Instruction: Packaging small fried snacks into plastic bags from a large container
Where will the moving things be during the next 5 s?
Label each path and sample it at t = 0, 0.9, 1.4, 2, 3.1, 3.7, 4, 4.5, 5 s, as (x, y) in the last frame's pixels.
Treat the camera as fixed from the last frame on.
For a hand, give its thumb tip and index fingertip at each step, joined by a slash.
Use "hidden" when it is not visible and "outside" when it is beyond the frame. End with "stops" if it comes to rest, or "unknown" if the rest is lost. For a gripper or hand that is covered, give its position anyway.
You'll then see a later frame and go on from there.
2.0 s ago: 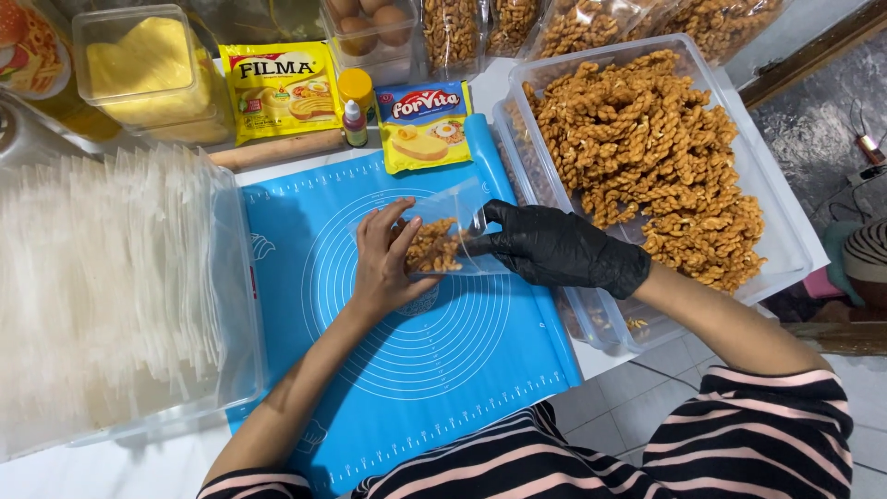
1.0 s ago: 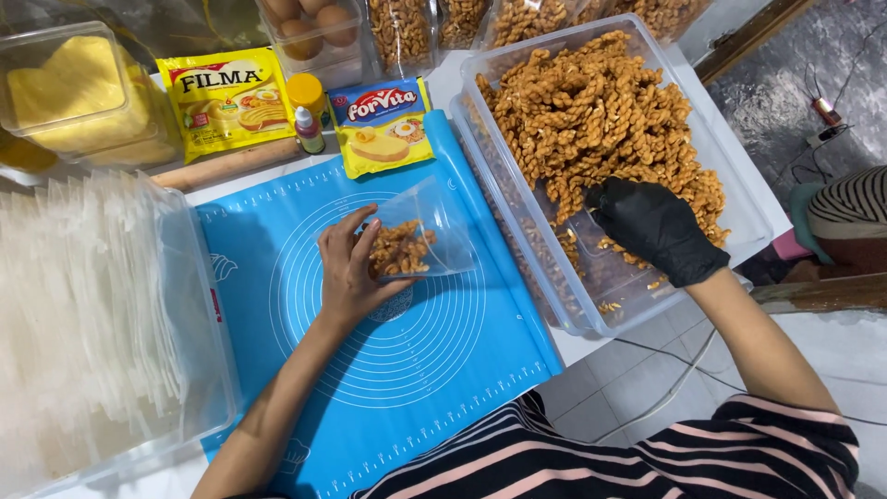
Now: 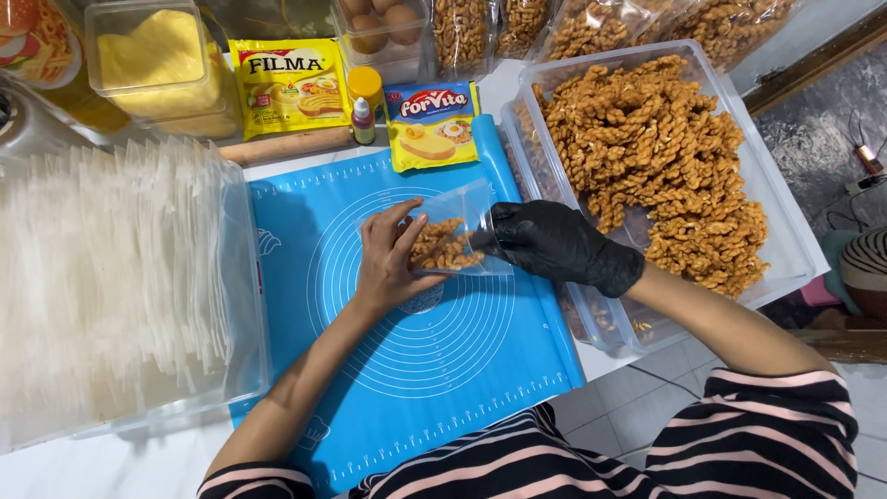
twisted fried snack piece: hidden hidden hidden hidden (603, 204) (465, 229) hidden hidden hidden
right hand: (488, 250)/(481, 243) (511, 253)/(491, 244) (544, 244)/(503, 228) (630, 234)/(617, 221) (585, 220)/(577, 198) (512, 247)/(479, 232) (505, 265)/(501, 256) (519, 263)/(474, 228) (509, 257)/(475, 241)

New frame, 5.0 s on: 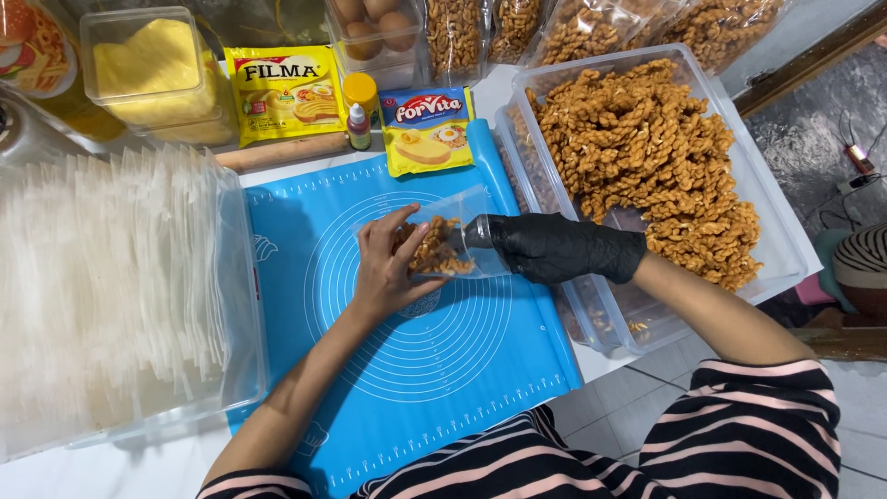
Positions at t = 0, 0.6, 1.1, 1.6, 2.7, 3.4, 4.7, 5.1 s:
twisted fried snack piece: hidden hidden hidden hidden (599, 207) (457, 247) hidden hidden
left hand: (451, 272)/(429, 225) (452, 277)/(435, 232) (454, 277)/(424, 228) (451, 269)/(431, 220) (452, 277)/(423, 227) (451, 274)/(424, 226) (455, 286)/(404, 186) (459, 294)/(451, 236)
right hand: (506, 260)/(472, 245) (514, 273)/(481, 249) (642, 227)/(582, 188) (618, 226)/(596, 215) (616, 225)/(600, 193) (479, 262)/(474, 235) (504, 221)/(490, 202) (504, 223)/(495, 172)

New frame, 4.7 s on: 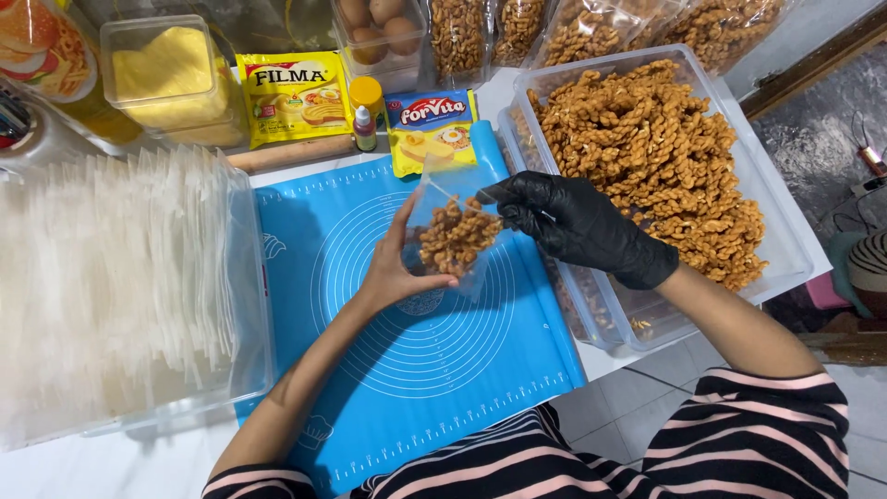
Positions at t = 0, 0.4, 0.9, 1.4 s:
small clear plastic bag of snacks: (455, 233) (454, 229) (445, 225) (442, 211)
left hand: (458, 281)/(408, 183) (461, 289)/(454, 233) (460, 277)/(447, 225) (470, 267)/(442, 221)
right hand: (505, 215)/(491, 197) (505, 219)/(496, 169) (489, 208)/(490, 147) (471, 240)/(481, 235)

